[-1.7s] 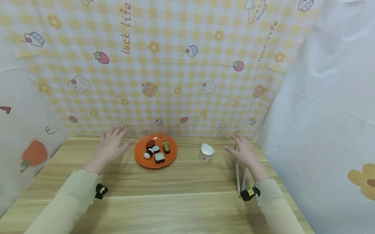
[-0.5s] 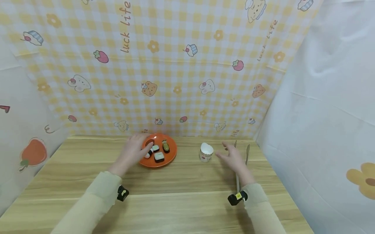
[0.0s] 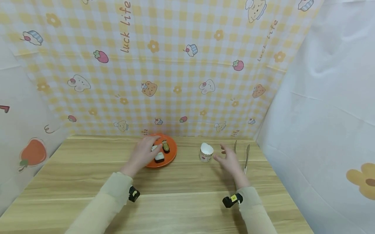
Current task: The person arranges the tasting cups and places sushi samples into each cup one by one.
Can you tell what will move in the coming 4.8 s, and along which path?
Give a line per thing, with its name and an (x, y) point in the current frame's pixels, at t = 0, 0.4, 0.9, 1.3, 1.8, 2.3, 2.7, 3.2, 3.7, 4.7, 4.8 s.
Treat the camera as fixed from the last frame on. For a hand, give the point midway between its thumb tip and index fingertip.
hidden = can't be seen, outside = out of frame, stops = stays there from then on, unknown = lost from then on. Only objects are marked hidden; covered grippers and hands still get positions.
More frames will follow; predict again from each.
left hand: (160, 141) (166, 142) (174, 142) (179, 142) (185, 142) (191, 146) (194, 149) stops
right hand: (215, 150) (215, 152) (212, 153) (210, 152) (209, 153) (207, 153) (205, 153) (204, 154) (202, 155) (199, 157) (199, 157)

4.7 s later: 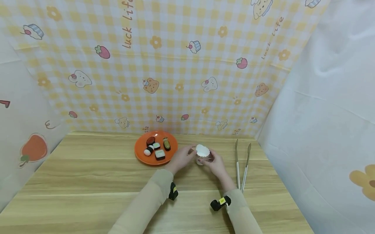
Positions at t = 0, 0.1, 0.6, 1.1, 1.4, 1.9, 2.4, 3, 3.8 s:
tan paper tasting cup: (203, 152) (203, 152) (202, 154) (200, 156) (200, 158) (199, 159) (198, 160) (200, 160) (200, 157)
pink patterned paper cup stack: (202, 159) (202, 159) (201, 160) (200, 163) (199, 165) stops
left hand: (195, 149) (195, 148) (195, 149) (194, 152) (193, 154) (193, 155) (191, 156) (192, 155) (192, 151)
right hand: (200, 155) (200, 156) (199, 157) (197, 159) (197, 161) (196, 162) stops

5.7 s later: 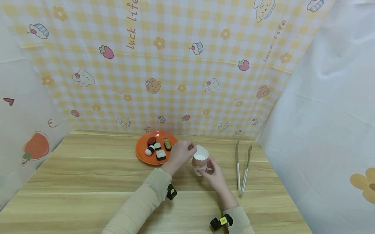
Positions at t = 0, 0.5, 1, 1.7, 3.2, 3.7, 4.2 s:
tan paper tasting cup: (200, 156) (200, 156) (199, 152) (194, 150) (188, 155) (188, 158) (186, 159)
pink paper tasting cup: hidden hidden (201, 162) (203, 161) (208, 159) stops
pink patterned paper cup stack: (201, 168) (201, 168) (201, 167) (203, 166) (208, 165) stops
left hand: (193, 149) (193, 148) (192, 145) (187, 143) (179, 151) (179, 154) (177, 157)
right hand: (199, 164) (200, 163) (201, 163) (203, 163) (209, 162) stops

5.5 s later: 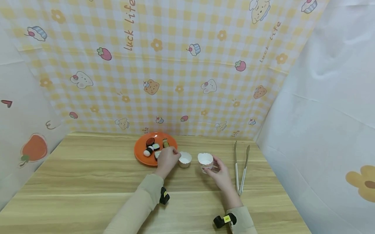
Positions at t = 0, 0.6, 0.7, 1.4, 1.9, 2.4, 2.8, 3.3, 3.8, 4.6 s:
pink paper tasting cup: (205, 160) (207, 161) (207, 162) (208, 164) (208, 164) (209, 166) (209, 167) (207, 165) (206, 162) (202, 155)
pink patterned paper cup stack: (205, 166) (207, 167) (207, 168) (208, 170) (209, 170) (210, 172) stops
left hand: (176, 156) (182, 154) (183, 154) (193, 158) (199, 158) (200, 160) (199, 162) (199, 159) (198, 156) (194, 150)
right hand: (206, 163) (207, 164) (207, 164) (208, 167) (209, 167) (210, 169) stops

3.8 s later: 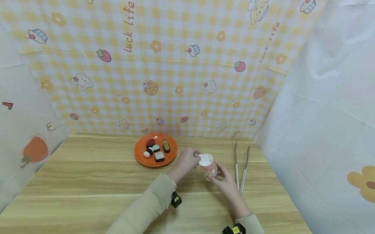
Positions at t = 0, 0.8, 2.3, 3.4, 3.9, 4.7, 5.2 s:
pink paper tasting cup: (206, 162) (202, 155) (200, 157) stops
left hand: (198, 157) (194, 150) (191, 154) (192, 156) (194, 157) stops

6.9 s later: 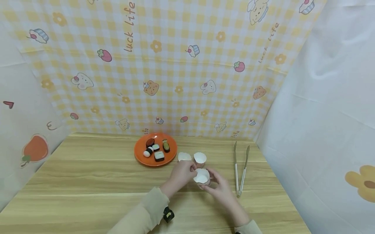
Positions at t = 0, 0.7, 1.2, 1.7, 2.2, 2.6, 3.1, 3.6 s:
green paper tasting cup: (202, 177) (200, 177) (199, 176) (198, 174) (194, 172) (191, 171) (186, 172) (184, 174)
left hand: (194, 173) (192, 174) (191, 173) (189, 171) (186, 168) (182, 167) (177, 168) (176, 170)

